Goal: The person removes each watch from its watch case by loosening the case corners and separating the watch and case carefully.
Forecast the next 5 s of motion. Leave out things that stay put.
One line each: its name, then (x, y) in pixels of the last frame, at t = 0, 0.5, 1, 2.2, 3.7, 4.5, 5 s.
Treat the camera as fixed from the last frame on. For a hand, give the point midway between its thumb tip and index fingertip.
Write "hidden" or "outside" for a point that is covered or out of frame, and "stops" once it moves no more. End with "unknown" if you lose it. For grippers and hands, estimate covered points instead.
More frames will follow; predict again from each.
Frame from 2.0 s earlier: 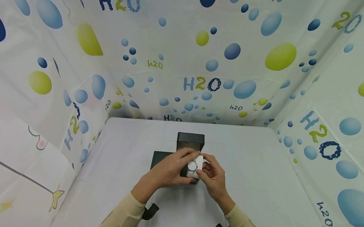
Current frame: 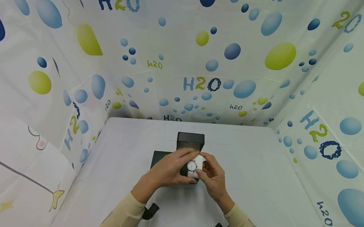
white-faced metal wristwatch: (192, 166) (192, 165) (189, 164) (184, 163) (180, 156) (178, 160) (178, 160)
white watch cushion: (197, 166) (197, 165) (199, 160) (199, 159) (192, 162) (189, 165) (188, 165)
left hand: (193, 167) (193, 165) (191, 162) (186, 161) (175, 161) stops
right hand: (195, 162) (195, 161) (199, 158) (195, 159) (188, 162) (183, 165) (183, 165)

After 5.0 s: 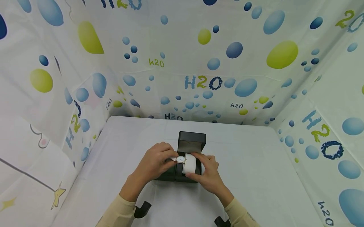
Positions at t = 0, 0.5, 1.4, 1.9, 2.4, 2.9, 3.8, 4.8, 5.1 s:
white-faced metal wristwatch: (180, 160) (180, 160) (181, 161) (180, 161) (180, 161) (180, 161) (188, 169) stops
left hand: (174, 160) (174, 161) (174, 162) (174, 162) (174, 162) (174, 162) (181, 169) (182, 164) (182, 162)

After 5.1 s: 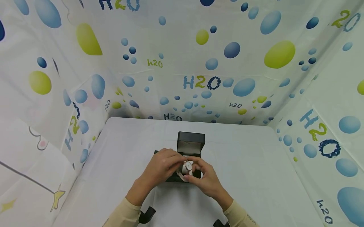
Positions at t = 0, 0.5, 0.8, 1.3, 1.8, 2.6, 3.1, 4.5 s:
white-faced metal wristwatch: (188, 167) (190, 166) (192, 164) (196, 163) (203, 162) (212, 159) (220, 158) (228, 159)
right hand: (182, 168) (184, 166) (186, 165) (191, 162) (197, 162) (207, 157) (213, 156) (221, 158)

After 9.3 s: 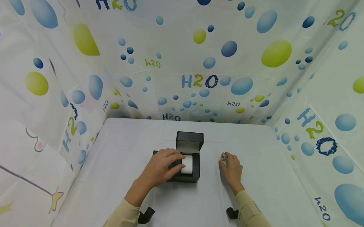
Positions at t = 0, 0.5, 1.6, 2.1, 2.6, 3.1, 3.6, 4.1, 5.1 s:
white-faced metal wristwatch: (224, 157) (225, 157) (229, 158) (230, 159) (231, 159) (232, 159) (229, 160) stops
left hand: (181, 163) (181, 163) (181, 162) (182, 163) (182, 163) (182, 162) (182, 162) (182, 162) (178, 152)
right hand: (218, 157) (220, 158) (224, 159) (225, 160) (226, 160) (225, 158) (219, 151) (213, 150) (196, 155)

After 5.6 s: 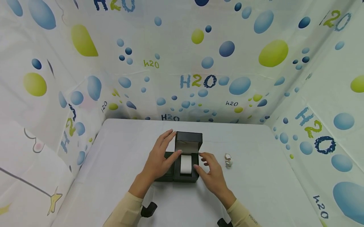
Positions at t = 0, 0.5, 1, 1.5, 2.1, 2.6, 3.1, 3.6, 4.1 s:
left hand: (173, 143) (174, 133) (177, 133) (179, 137) (178, 146) (176, 153) (176, 157) (175, 163) (176, 168)
right hand: (192, 160) (189, 164) stops

